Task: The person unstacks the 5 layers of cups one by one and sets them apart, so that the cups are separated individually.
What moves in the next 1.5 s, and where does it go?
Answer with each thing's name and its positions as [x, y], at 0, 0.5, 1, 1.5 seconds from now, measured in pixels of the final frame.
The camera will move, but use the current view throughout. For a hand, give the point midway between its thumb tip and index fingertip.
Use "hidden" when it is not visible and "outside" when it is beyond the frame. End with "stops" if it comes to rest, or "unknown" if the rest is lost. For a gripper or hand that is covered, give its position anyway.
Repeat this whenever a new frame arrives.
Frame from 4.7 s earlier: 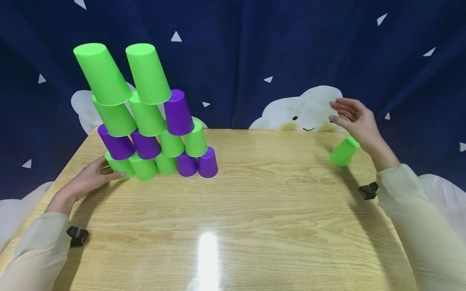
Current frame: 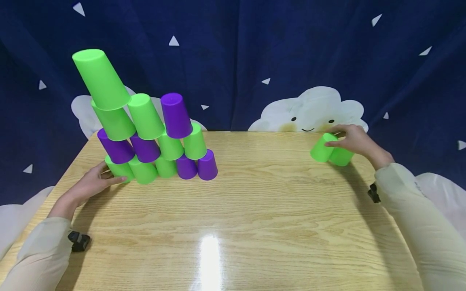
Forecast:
right hand: [327, 138] [326, 134] [281, 117] [220, 89]

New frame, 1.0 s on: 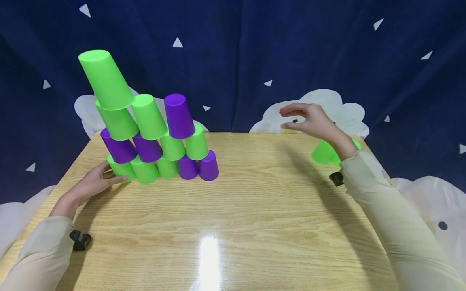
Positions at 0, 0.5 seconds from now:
right hand: [283, 119] [223, 90]

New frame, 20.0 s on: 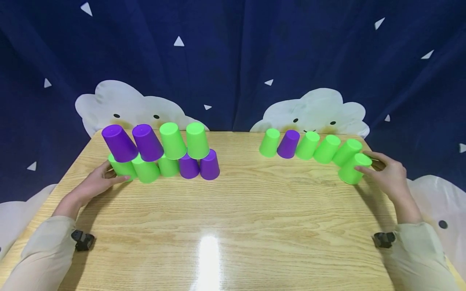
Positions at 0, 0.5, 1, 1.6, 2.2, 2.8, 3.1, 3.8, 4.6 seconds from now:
green plastic cup: [197, 141] [197, 141] [197, 141] [197, 141] [197, 141] [198, 141] [198, 141] [215, 134] [289, 140]
right hand: [362, 160] [364, 160] [364, 152] [307, 138] [233, 129] [196, 130] [196, 131] [217, 123] [294, 130]

